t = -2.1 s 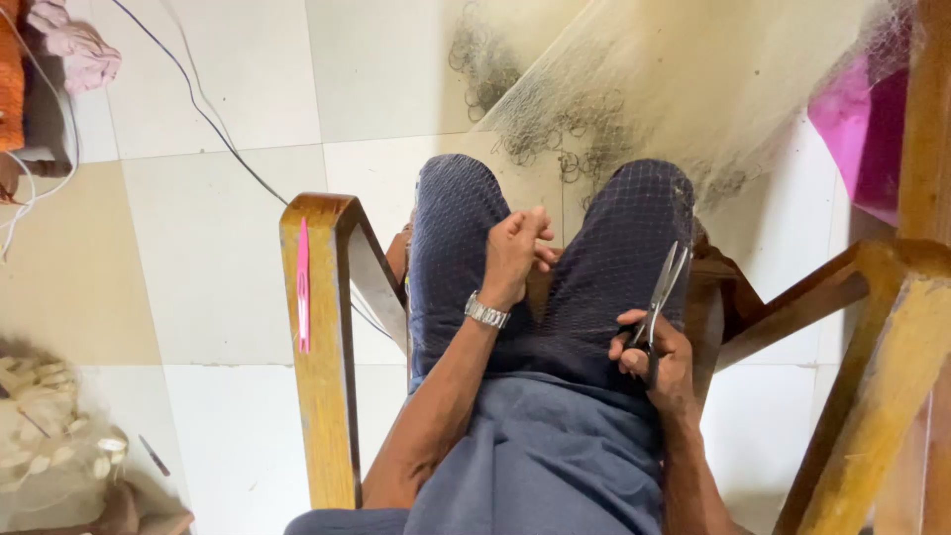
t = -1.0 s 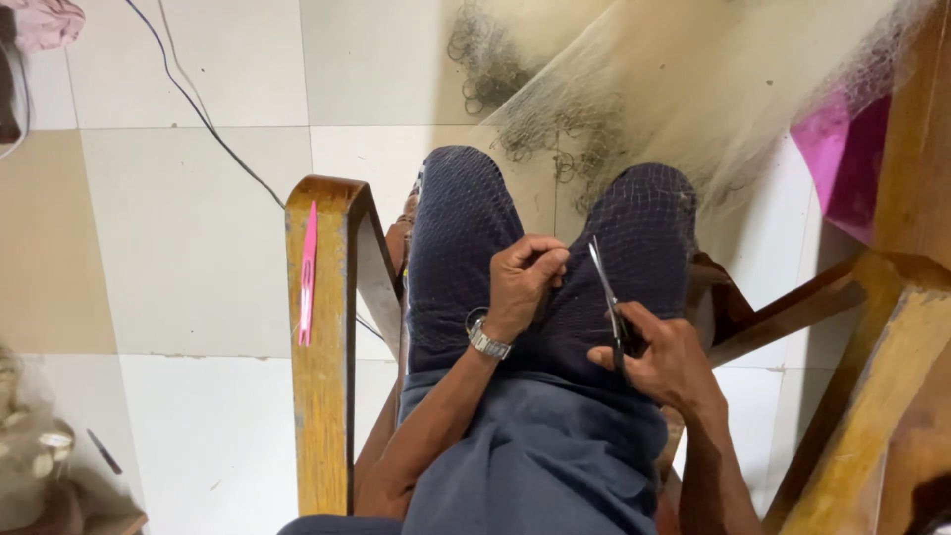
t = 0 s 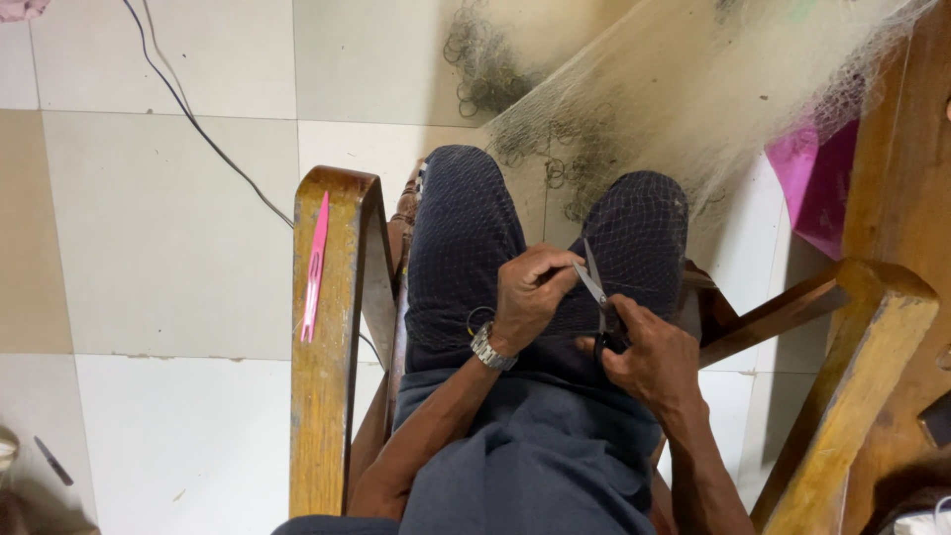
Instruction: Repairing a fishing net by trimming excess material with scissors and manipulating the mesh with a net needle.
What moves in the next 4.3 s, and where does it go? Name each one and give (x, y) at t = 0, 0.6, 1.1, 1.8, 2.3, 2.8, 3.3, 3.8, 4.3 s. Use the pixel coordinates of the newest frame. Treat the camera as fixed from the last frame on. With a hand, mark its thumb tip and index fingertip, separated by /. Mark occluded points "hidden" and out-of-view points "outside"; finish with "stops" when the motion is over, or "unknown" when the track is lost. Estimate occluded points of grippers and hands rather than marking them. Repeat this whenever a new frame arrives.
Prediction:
black-handled metal scissors: (603, 302) (600, 294) (611, 298) (652, 303) (654, 322) (618, 326) (663, 309) (631, 297) (662, 299)
translucent fishing net with rings: (661, 107) (660, 108) (659, 106) (666, 124) (663, 111) (639, 103) (630, 98) (608, 90) (620, 86)
left hand: (580, 265)/(583, 257) (577, 266)/(578, 258) (560, 257)/(561, 251) (548, 239)/(552, 242) (548, 255)/(553, 260) (545, 278)/(545, 285) (557, 297)/(555, 284) (549, 287)/(547, 281) (543, 272)/(547, 267)
right hand: (578, 348)/(606, 302) (599, 345)/(608, 291) (608, 335)/(611, 296) (603, 335)/(631, 277) (604, 361)/(637, 303) (584, 364)/(607, 310) (619, 345)/(637, 301) (592, 339)/(610, 292) (628, 335)/(639, 290)

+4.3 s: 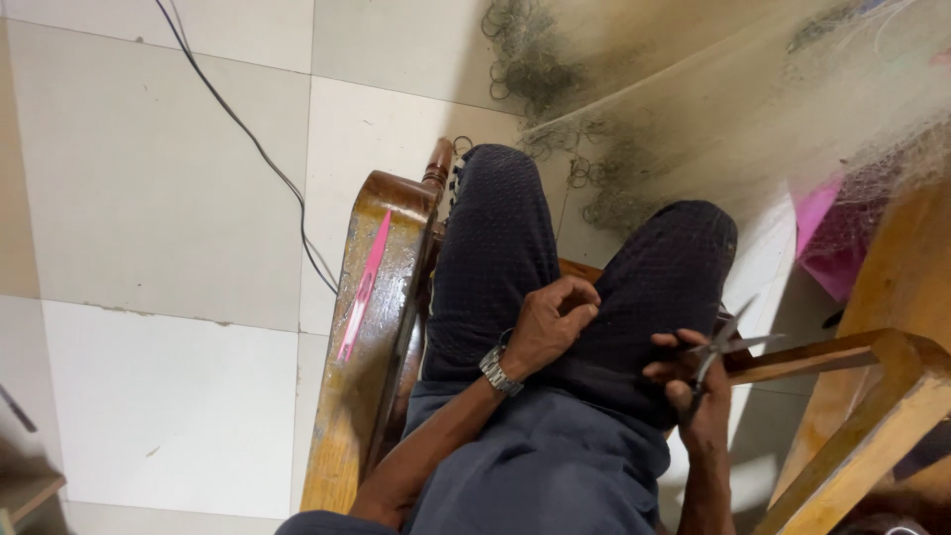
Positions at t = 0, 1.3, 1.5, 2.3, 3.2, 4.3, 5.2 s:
black-handled metal scissors: (710, 351) (705, 295) (650, 319) (624, 337) (630, 319) (547, 286) (552, 248)
translucent fishing net with rings: (710, 126) (754, 124) (731, 122) (772, 145) (773, 143) (731, 138) (731, 136)
left hand: (593, 307)/(598, 302) (583, 273)/(583, 272) (579, 270)/(579, 270) (564, 253)/(566, 249) (581, 281)/(584, 287) (570, 297)/(561, 315) (551, 258)/(555, 247)
right hand: (674, 385)/(683, 333) (666, 333)/(670, 297) (632, 363)/(621, 331) (608, 389)/(595, 352) (603, 361)/(608, 323) (606, 272)/(601, 261) (596, 266)/(597, 262)

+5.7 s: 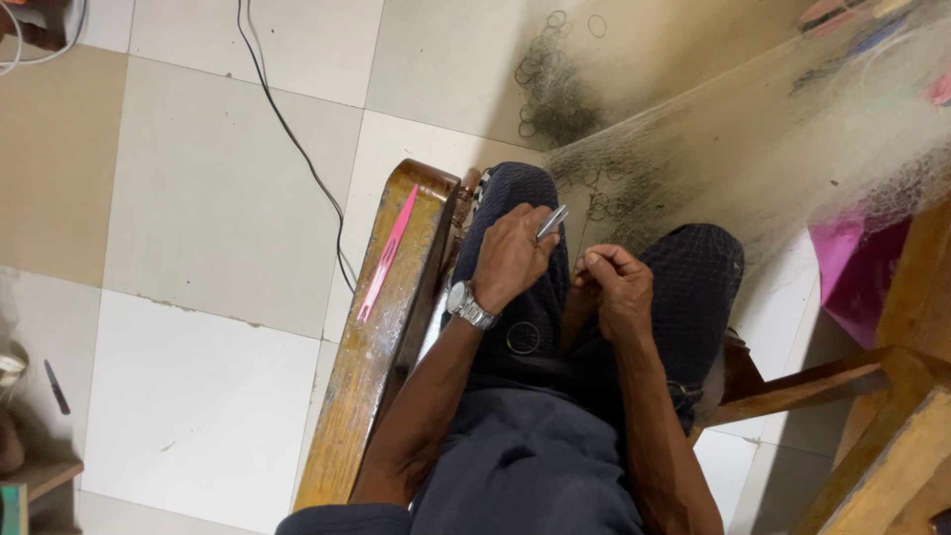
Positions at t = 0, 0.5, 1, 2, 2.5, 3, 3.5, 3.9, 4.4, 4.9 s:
black-handled metal scissors: (545, 229) (540, 227) (542, 226) (574, 255) (538, 236) (536, 259) (557, 347) (584, 312) (582, 295) (641, 332)
left hand: (555, 238)/(549, 231) (552, 237)/(547, 230) (553, 235)/(550, 226) (586, 254)/(583, 259) (572, 240)/(573, 237) (572, 249)/(574, 242) (568, 230)/(570, 223) (566, 239)/(567, 233) (571, 254)/(571, 247) (583, 276)/(582, 274)
right hand: (587, 257)/(587, 253) (586, 259)/(587, 257) (589, 262)/(591, 259) (593, 261)/(597, 254) (531, 296)/(540, 278) (531, 314)/(537, 281) (560, 406)/(537, 364) (596, 365)/(559, 324) (582, 330)/(561, 298) (629, 381)/(613, 342)

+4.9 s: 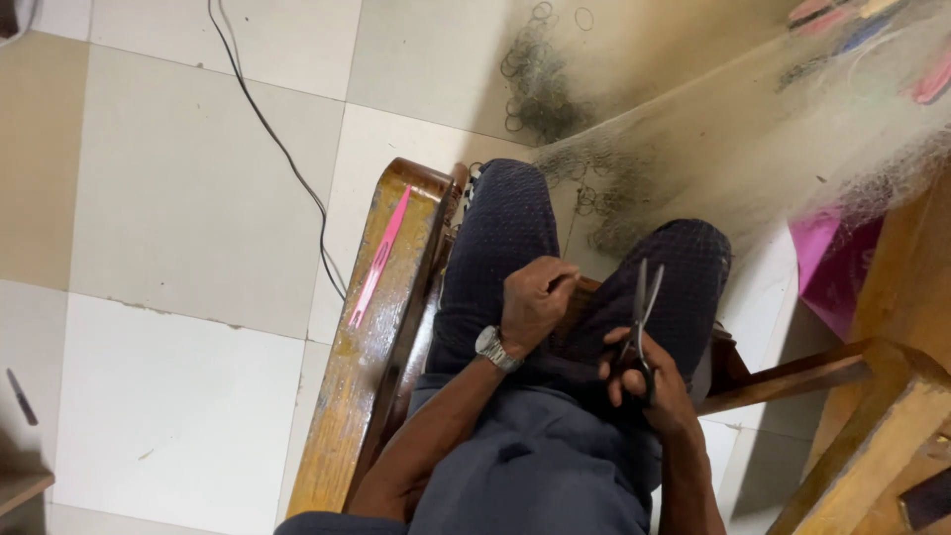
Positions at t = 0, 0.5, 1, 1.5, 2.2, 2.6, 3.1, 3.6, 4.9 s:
black-handled metal scissors: (637, 327) (622, 324) (622, 310) (646, 240) (646, 245) (643, 248) (642, 249) (654, 311) (601, 292)
translucent fishing net with rings: (707, 143) (697, 145) (699, 149) (697, 154) (693, 156) (693, 159) (699, 160) (696, 159) (703, 154)
left hand: (580, 272)/(578, 269) (560, 253)/(559, 248) (572, 264)/(572, 266) (577, 266)/(579, 274) (581, 279)/(582, 279) (568, 277)/(574, 267) (591, 264)/(592, 261) (585, 275)/(586, 277) (569, 272)/(571, 275)
right hand: (627, 376)/(608, 337) (603, 368)/(599, 334) (604, 356)/(606, 323) (588, 263)/(619, 235) (590, 267)/(619, 247) (590, 267)/(619, 248) (585, 272)/(612, 249) (625, 356)/(628, 314) (615, 340)/(596, 300)

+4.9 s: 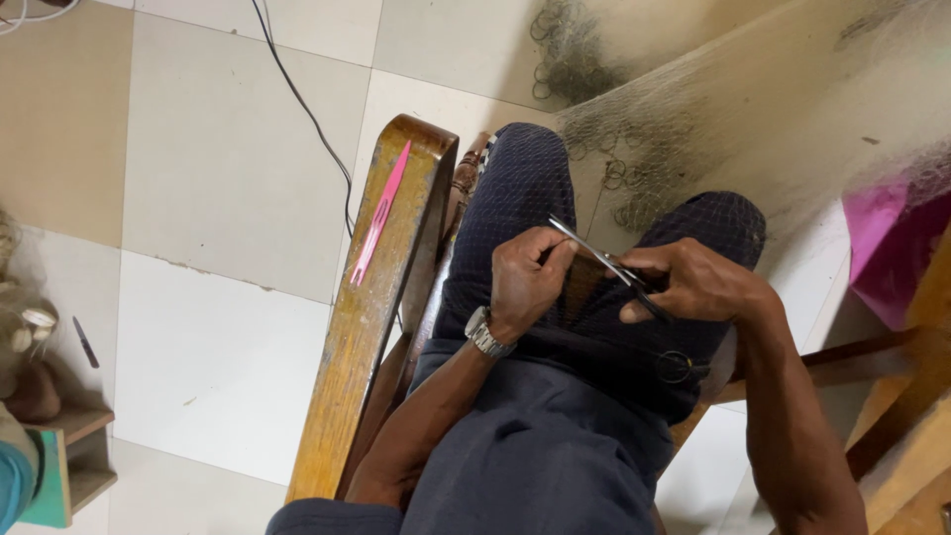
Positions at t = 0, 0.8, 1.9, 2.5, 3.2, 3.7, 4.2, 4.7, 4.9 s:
black-handled metal scissors: (608, 263) (671, 258) (631, 280) (622, 289) (614, 294) (598, 285) (590, 279) (628, 297) (612, 311)
translucent fishing net with rings: (731, 116) (733, 120) (741, 121) (727, 119) (723, 116) (724, 114) (719, 113) (712, 112) (708, 111)
left hand: (573, 241)/(574, 244) (398, 301)/(400, 302) (562, 241)/(559, 238) (568, 242)/(556, 242) (560, 264)/(561, 261) (557, 269)/(557, 265) (557, 270)/(557, 266) (559, 262)/(559, 259) (547, 252)/(545, 250)
right hand: (619, 314)/(602, 272) (637, 305)/(638, 265) (598, 325)/(603, 290) (609, 341)/(607, 311) (620, 349)/(613, 326) (605, 335)/(591, 308) (595, 331)/(584, 301) (623, 344)/(607, 318) (606, 358)/(590, 332)

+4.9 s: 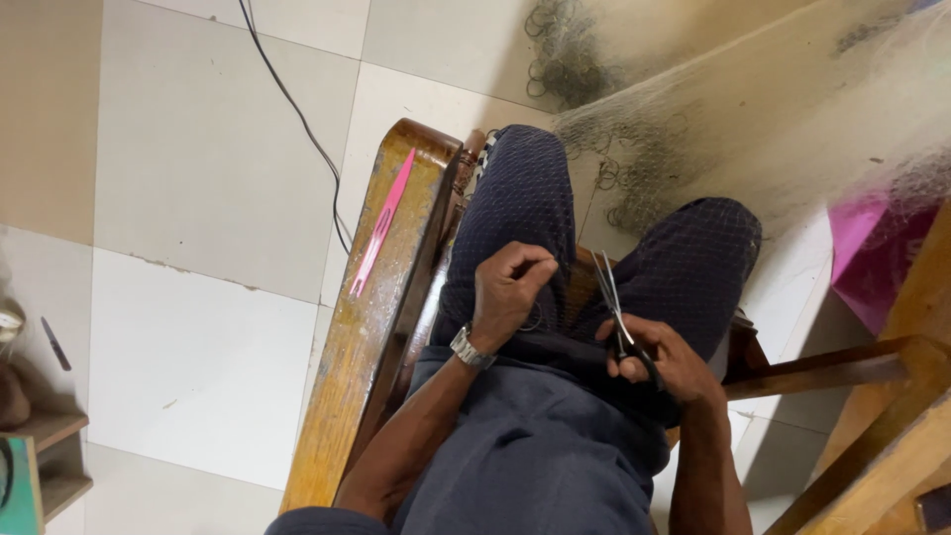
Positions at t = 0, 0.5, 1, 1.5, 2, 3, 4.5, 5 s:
black-handled metal scissors: (618, 318) (581, 301) (576, 291) (633, 301) (573, 359) (591, 374) (645, 356) (649, 353)
translucent fishing net with rings: (722, 119) (717, 119) (721, 120) (719, 121) (752, 135) (794, 157) (804, 156) (814, 160)
left hand: (554, 259)/(553, 257) (545, 258)/(544, 255) (550, 266)/(549, 265) (552, 253)/(551, 253) (586, 229)/(587, 231) (595, 293)/(597, 300) (607, 309)/(606, 305) (625, 306)/(623, 310)
right hand: (613, 367)/(595, 339) (583, 352)/(573, 334) (575, 342)/(566, 322) (631, 354)/(604, 317) (556, 409)/(567, 346) (578, 435)/(585, 364) (610, 394)/(631, 338) (615, 391)/(633, 336)

